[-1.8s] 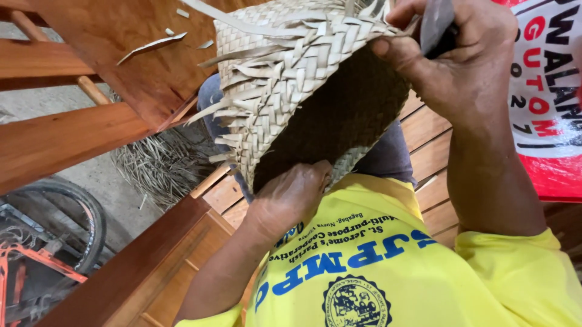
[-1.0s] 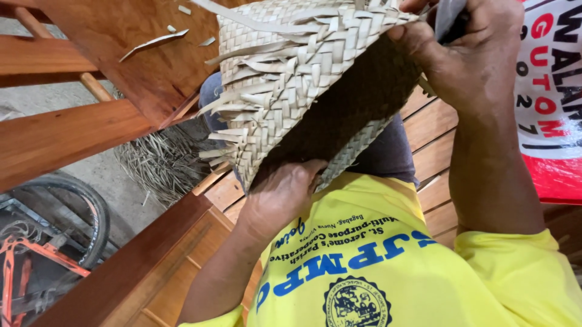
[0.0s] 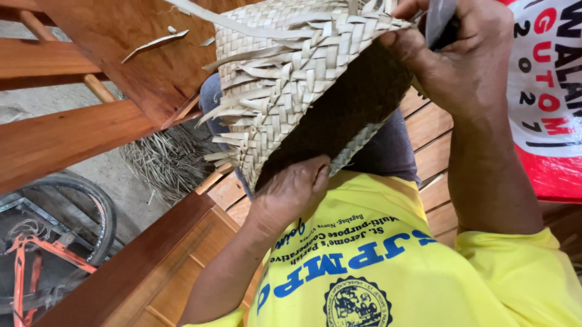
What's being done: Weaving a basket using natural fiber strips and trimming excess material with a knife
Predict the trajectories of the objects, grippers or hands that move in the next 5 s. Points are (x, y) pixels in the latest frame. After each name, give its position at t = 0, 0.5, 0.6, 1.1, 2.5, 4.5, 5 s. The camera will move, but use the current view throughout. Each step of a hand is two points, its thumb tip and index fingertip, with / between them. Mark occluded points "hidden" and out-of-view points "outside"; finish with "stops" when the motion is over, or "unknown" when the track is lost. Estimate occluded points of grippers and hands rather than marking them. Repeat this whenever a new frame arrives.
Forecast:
woven palm-leaf basket: (305, 86) (306, 93) (310, 93) (308, 98) (302, 103) (279, 97) (273, 84)
small black-handled knife: (441, 25) (461, 161) (418, 179) (363, 175) (348, 170) hidden (342, 175)
left hand: (325, 167)/(324, 176) (315, 181)/(324, 163) (312, 182)/(328, 161) (317, 181)/(328, 164) (316, 180)/(316, 159) (277, 182)/(283, 184) (307, 168)/(303, 166)
right hand: (395, 28)/(400, 19) (452, 174)/(448, 155) (421, 190)/(414, 172) (351, 184)/(350, 176) (338, 180)/(361, 196) unknown

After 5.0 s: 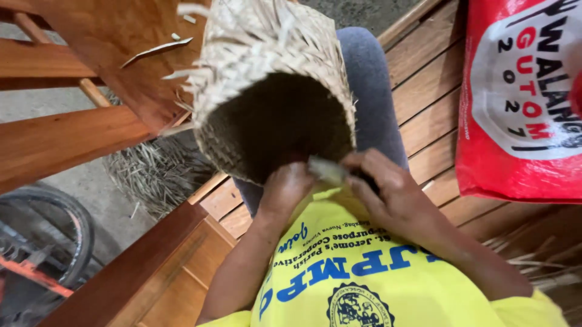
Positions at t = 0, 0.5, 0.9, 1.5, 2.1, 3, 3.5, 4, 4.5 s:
woven palm-leaf basket: (273, 91) (294, 93) (293, 98) (286, 94) (285, 90) (290, 90) (268, 94) (288, 82) (275, 107)
small black-handled knife: (347, 174) (350, 159) (348, 165) (343, 159) (341, 158) (345, 162) (349, 166) (355, 170) (364, 176)
left hand: (305, 174)/(301, 171) (322, 153)/(312, 135) (314, 159)/(310, 146) (316, 168)/(318, 140) (316, 154)/(316, 140) (352, 165)/(337, 165) unknown
right hand: (348, 181)/(342, 167) (352, 173)/(352, 161) (342, 175)/(350, 177) (338, 166)/(337, 164) (333, 163)/(322, 150) (337, 176)/(327, 166) (331, 158)/(336, 157) (333, 168)/(325, 163) (370, 179)/(362, 167)

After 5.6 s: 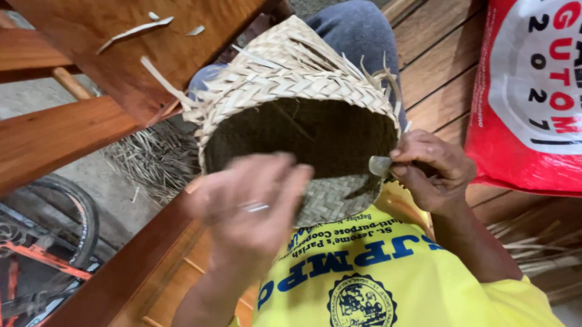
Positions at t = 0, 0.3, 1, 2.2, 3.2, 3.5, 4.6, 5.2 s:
woven palm-leaf basket: (296, 123) (294, 123) (293, 123) (283, 109) (290, 110) (300, 115) (305, 116) (295, 116)
small black-handled knife: (396, 167) (390, 168) (410, 155) (427, 146) (364, 196) (375, 206) (370, 207) (370, 204)
left hand: (296, 176)/(296, 169) (349, 207)/(363, 193) (337, 224)/(368, 180) (310, 224)/(319, 208) (307, 200)/(308, 201) (312, 212)/(317, 213) (327, 201)/(335, 202) (335, 193)/(341, 191)
right hand: (395, 165)/(396, 159) (390, 167)/(392, 160) (411, 168)/(415, 140) (389, 139)/(401, 95) (370, 213)/(358, 187) (377, 226)/(371, 192) (365, 221)/(357, 207) (360, 216)/(361, 214)

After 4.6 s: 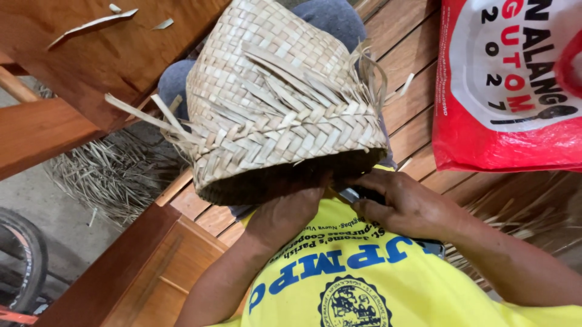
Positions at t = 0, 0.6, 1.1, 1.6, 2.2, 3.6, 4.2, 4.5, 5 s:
woven palm-leaf basket: (284, 107) (275, 107) (272, 99) (263, 102) (231, 62) (280, 106) (272, 107) (267, 111) (267, 112)
small black-handled knife: (356, 193) (356, 189) (356, 183) (345, 181) (344, 163) (365, 160) (361, 166) (351, 173) (352, 173)
left hand: (312, 194)/(320, 194) (321, 182)/(326, 180) (332, 185)/(336, 178) outside/(515, 314) (493, 140)/(487, 90) (227, 180)/(205, 171) (251, 197)/(250, 187) (257, 203)/(250, 187) (249, 195)/(248, 193)
right hand: (353, 206)/(343, 195) (347, 202)/(348, 201) (343, 197)/(344, 194) (345, 194)/(322, 180) (341, 179)/(326, 159) (359, 172)/(356, 139) (355, 177)/(347, 146) (348, 182)/(337, 155) (348, 182)/(337, 157)

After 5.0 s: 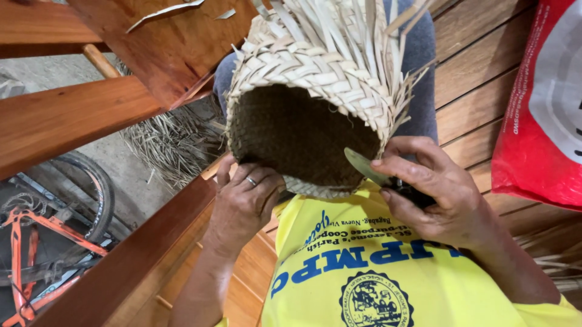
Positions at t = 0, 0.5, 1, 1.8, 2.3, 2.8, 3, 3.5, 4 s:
woven palm-leaf basket: (311, 104) (310, 103) (306, 87) (332, 91) (335, 87) (323, 78) (317, 74) (334, 60) (314, 101)
small black-handled knife: (389, 181) (391, 177) (389, 171) (381, 189) (379, 190) (358, 177) (360, 174) (427, 123) (425, 116)
left hand: (282, 183)/(282, 181) (287, 184)/(286, 179) (267, 166)/(266, 166) (280, 181)/(285, 169) (293, 189)/(281, 173) (265, 169)/(258, 150) (257, 169)/(264, 156) (275, 185)/(288, 147) (316, 126)/(310, 129)
right hand: (384, 189)/(376, 162) (384, 184)/(379, 157) (384, 181)/(376, 149) (385, 206)/(371, 171) (378, 204)/(373, 167) (360, 194)/(349, 158) (362, 191)/(351, 157) (415, 143)/(415, 96) (416, 135)/(422, 98)

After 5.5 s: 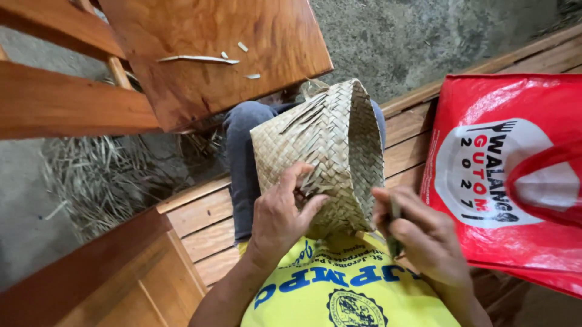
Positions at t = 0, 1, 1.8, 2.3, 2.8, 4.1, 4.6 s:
woven palm-leaf basket: (320, 156) (324, 152) (335, 149) (345, 153) (343, 154) (393, 153) (359, 158)
small black-handled knife: (393, 223) hidden (365, 203) (381, 191) (369, 195) (525, 202) (387, 205)
left hand: (328, 199)/(309, 170) (333, 189)/(334, 184) (338, 176)/(330, 176) (335, 194)/(337, 197) (343, 173)/(343, 172) (355, 152)/(347, 149) (333, 193)/(328, 174)
right hand: (396, 226)/(378, 191) (391, 219)/(383, 184) (370, 205)/(354, 199) (383, 195)/(373, 184) (373, 203)/(367, 189) (530, 213)/(523, 191) (366, 202)/(362, 199)

